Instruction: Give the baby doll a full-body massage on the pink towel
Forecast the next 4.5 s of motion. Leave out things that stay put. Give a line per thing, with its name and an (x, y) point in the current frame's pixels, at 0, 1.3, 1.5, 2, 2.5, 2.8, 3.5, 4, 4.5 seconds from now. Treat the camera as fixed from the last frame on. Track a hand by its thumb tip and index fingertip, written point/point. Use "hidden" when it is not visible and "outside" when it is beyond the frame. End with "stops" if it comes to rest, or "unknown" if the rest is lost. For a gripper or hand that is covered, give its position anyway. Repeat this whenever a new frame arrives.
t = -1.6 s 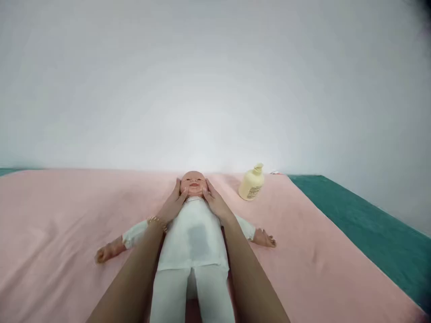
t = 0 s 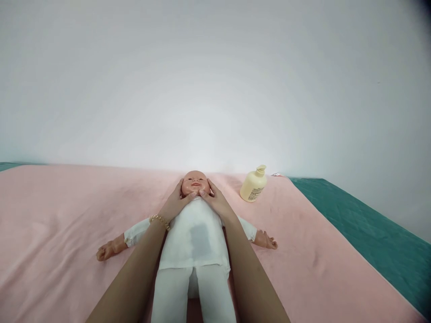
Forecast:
left hand: (196, 190)/(184, 178) (195, 191)/(184, 179) (196, 191)/(184, 179) (190, 186)/(183, 178) (195, 190)/(183, 177) (195, 190)/(185, 178) (188, 185)/(181, 178) (186, 183)/(181, 178) (195, 174)/(196, 180)
right hand: (199, 189)/(207, 178) (197, 190)/(207, 178) (196, 191)/(208, 178) (204, 186)/(207, 178) (196, 192)/(207, 178) (196, 191)/(207, 178) (203, 186)/(208, 177) (204, 187)/(207, 177) (259, 178)/(253, 171)

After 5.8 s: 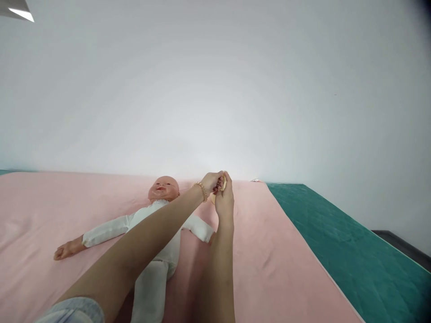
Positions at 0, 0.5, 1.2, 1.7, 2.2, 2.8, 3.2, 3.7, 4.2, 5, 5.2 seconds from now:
left hand: (225, 171)/(226, 181) (166, 187)/(179, 175) (141, 216)/(152, 204) (121, 200)/(134, 204) (148, 254)/(163, 245) (149, 220)/(158, 207) (136, 215)/(141, 207) (137, 216)/(143, 208) (144, 256)/(163, 253) (142, 217)/(150, 205) (137, 217)/(145, 206)
right hand: (219, 189)/(226, 172) (167, 175)/(166, 164) (142, 223)/(148, 200) (130, 241)/(133, 222) (171, 212)/(174, 200) (177, 204)/(180, 194) (125, 241)/(113, 249) (155, 220)/(161, 206) (176, 215)/(181, 207) (179, 216)/(183, 206) (157, 220)/(163, 206)

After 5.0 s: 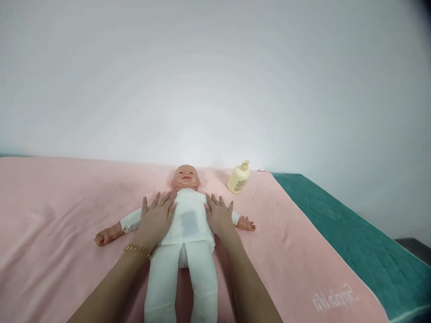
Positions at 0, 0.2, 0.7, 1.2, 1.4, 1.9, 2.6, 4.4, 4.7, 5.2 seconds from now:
left hand: (174, 205)/(176, 194) (168, 205)/(170, 194) (160, 207)/(164, 195) (175, 208)/(181, 196) (197, 233)/(208, 225) (193, 220)/(196, 204) (159, 210)/(165, 195) (157, 208)/(164, 196) (156, 206)/(161, 196) unknown
right hand: (208, 204)/(207, 194) (195, 207)/(193, 195) (177, 228)/(170, 214) (199, 205)/(203, 195) (206, 204)/(207, 195) (206, 204)/(207, 195) (168, 248)/(159, 246) (194, 205)/(203, 194) (203, 202)/(210, 192) (242, 235)/(243, 219)

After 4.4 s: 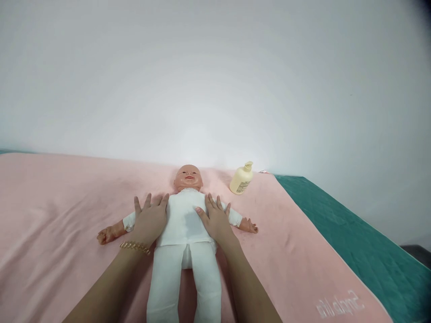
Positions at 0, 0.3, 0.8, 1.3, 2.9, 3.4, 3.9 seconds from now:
right hand: (197, 206)/(206, 195) (206, 202)/(213, 193) (244, 237)/(246, 221) (246, 218)/(247, 204) (247, 204)/(247, 197) (247, 211)/(244, 213) (250, 208)/(251, 205)

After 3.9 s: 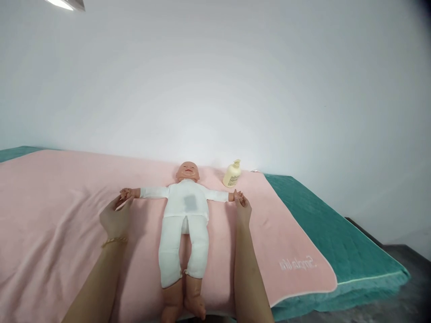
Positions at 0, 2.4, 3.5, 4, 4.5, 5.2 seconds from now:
left hand: (133, 198)/(125, 195) (163, 196)/(157, 189) (147, 195)/(140, 189) unknown
right hand: (235, 194)/(238, 193) (222, 198)/(225, 191) (229, 197)/(234, 189) (231, 201)/(237, 203) (224, 199)/(226, 191) (196, 212)/(189, 206)

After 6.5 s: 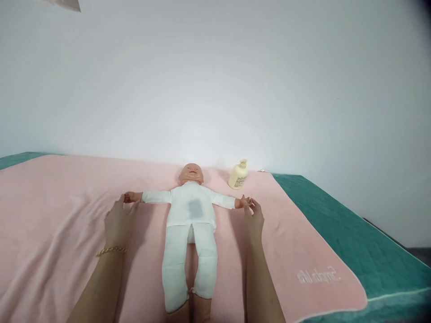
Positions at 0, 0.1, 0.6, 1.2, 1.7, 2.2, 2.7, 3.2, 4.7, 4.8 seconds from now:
left hand: (138, 201)/(128, 198) (137, 199)/(126, 192) (184, 215)/(190, 207) (182, 217)/(191, 205) (149, 199)/(140, 189) (143, 202)/(124, 201) (152, 201)/(141, 191) (181, 215)/(188, 210) unknown
right hand: (246, 200)/(251, 198) (245, 200)/(253, 196) (205, 216)/(207, 206) (198, 219)/(195, 211) (234, 204)/(237, 197) (240, 206)/(248, 210) (238, 202)/(246, 194) (205, 218)/(198, 212) unknown

